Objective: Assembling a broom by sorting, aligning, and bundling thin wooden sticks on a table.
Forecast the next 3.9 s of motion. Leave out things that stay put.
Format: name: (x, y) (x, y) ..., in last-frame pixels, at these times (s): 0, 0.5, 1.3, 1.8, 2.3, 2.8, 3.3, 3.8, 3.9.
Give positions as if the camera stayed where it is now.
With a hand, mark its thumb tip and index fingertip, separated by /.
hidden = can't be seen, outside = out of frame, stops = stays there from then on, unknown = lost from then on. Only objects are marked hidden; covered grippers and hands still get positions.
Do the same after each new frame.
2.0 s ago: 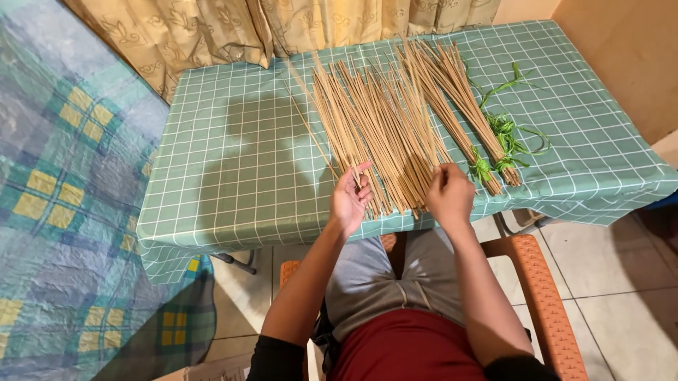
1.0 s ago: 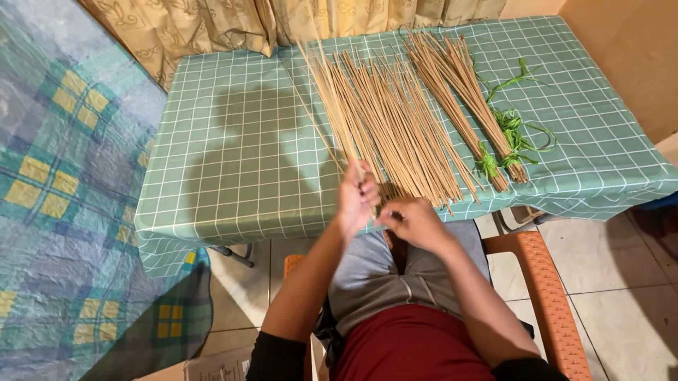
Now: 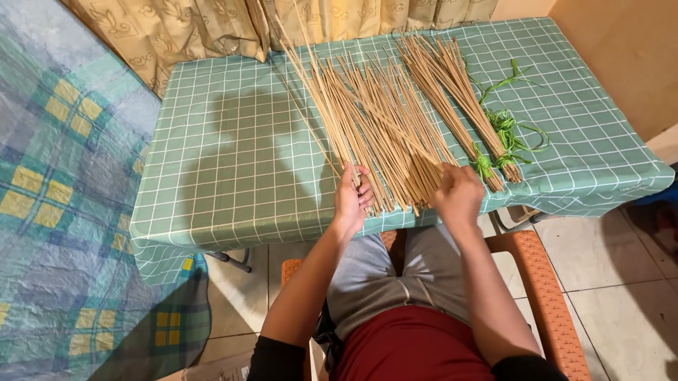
thin wooden stick: (394, 127) (330, 117) hidden hidden hidden hidden hidden hidden hidden
thin wooden stick: hidden hidden hidden hidden (392, 134) (402, 135) (403, 131) (414, 126) (415, 126)
left hand: (345, 163)/(365, 172) (353, 160)/(369, 164) (334, 157)/(356, 162) (345, 160)/(363, 171) (348, 162)/(364, 175) stops
right hand: (445, 175)/(438, 168) (397, 193)/(393, 186) (369, 229)/(372, 206) (406, 188)/(408, 190) (435, 184)/(436, 184) (452, 172)/(452, 173) (458, 167)/(463, 169) (480, 163)/(486, 163) (478, 164)/(485, 164)

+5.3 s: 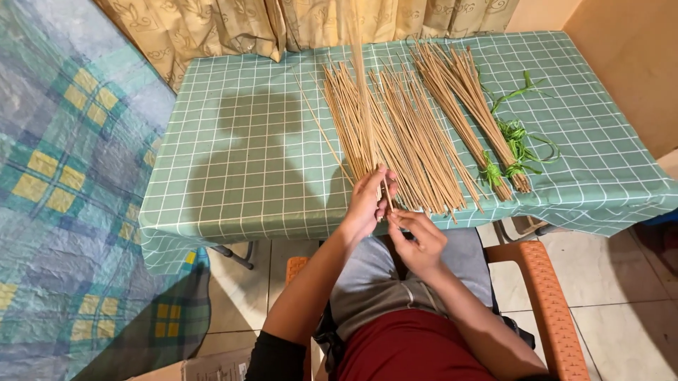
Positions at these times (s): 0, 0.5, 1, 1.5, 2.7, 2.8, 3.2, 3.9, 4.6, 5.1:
bunch of thin wooden sticks: (363, 102) (347, 112) (362, 101) (354, 94) (362, 94) (363, 94) (358, 97) (361, 94) (357, 90) (335, 104)
thin wooden stick: hidden hidden hidden hidden hidden hidden hidden (433, 114) (340, 103) hidden
left hand: (383, 166)/(395, 176) (369, 164)/(380, 168) (355, 166)/(384, 180) (354, 166)/(379, 182) (360, 165)/(381, 179) (358, 164)/(383, 178) (357, 165)/(380, 181) (364, 165)/(381, 178) (372, 161)/(378, 187) (338, 161)/(366, 176)
right hand: (389, 218)/(391, 221) (381, 236)/(380, 217) (420, 186)/(426, 181) (464, 172)/(465, 173) (385, 218)/(395, 215) (388, 217)/(395, 208) (426, 192)/(434, 192) (457, 176)/(453, 173) (371, 222)/(376, 220) (374, 238)/(372, 221)

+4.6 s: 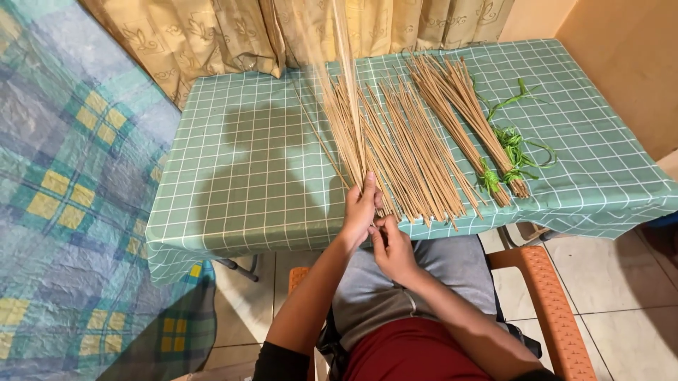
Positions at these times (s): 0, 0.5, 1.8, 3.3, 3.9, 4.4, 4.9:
bunch of thin wooden sticks: (353, 104) (332, 118) (340, 115) (341, 117) (350, 112) (350, 113) (359, 105)
thin wooden stick: hidden hidden hidden hidden hidden (446, 97) (339, 108)
left hand: (369, 171)/(376, 196) (336, 172)/(364, 186) (347, 173)/(367, 187) (361, 171)/(377, 184) (349, 171)/(376, 186) (350, 170)/(374, 183) (370, 173)/(378, 191)
right hand: (371, 231)/(376, 229) (374, 247)/(372, 230) (430, 183)/(433, 156) (380, 238)/(390, 220) (413, 194)/(421, 199) (431, 183)/(426, 180) (376, 231)/(378, 225)

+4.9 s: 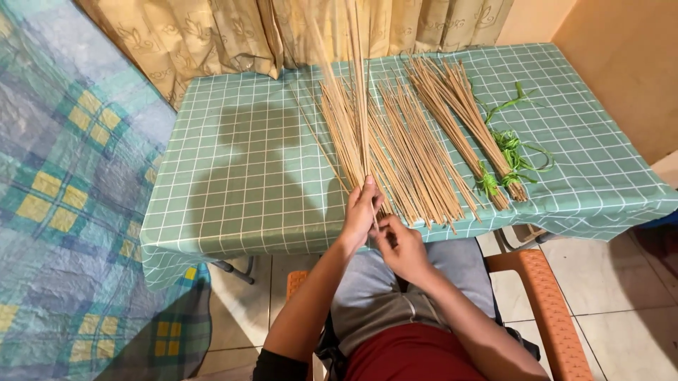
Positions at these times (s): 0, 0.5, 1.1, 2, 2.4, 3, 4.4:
bunch of thin wooden sticks: (359, 108) (353, 112) (343, 115) (344, 114) (359, 119) (378, 137) (341, 116)
left hand: (370, 177)/(378, 194) (349, 177)/(375, 189) (349, 175)/(369, 191) (353, 174)/(371, 188) (376, 198)/(383, 212) (366, 201)/(390, 219) (363, 169)/(373, 183)
right hand: (375, 235)/(377, 229) (380, 237)/(392, 233) (415, 202)/(419, 207) (433, 185)/(428, 181) (379, 237)/(377, 237) (437, 210)/(439, 211) (382, 255)/(388, 245)

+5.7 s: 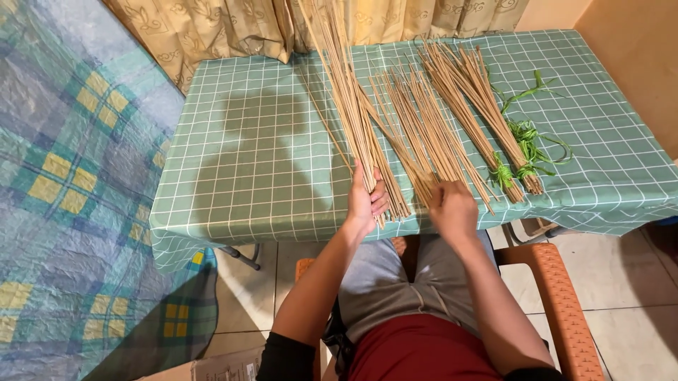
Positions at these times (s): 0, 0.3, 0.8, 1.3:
thin wooden stick: (394, 138) (409, 140) (450, 106) (344, 93)
left hand: (353, 161)/(377, 178) (353, 161)/(376, 178) (354, 161)/(378, 177) (386, 166)/(387, 176)
right hand: (434, 192)/(436, 194) (462, 182)/(464, 179) (477, 175)/(474, 172) (382, 218)/(385, 222)

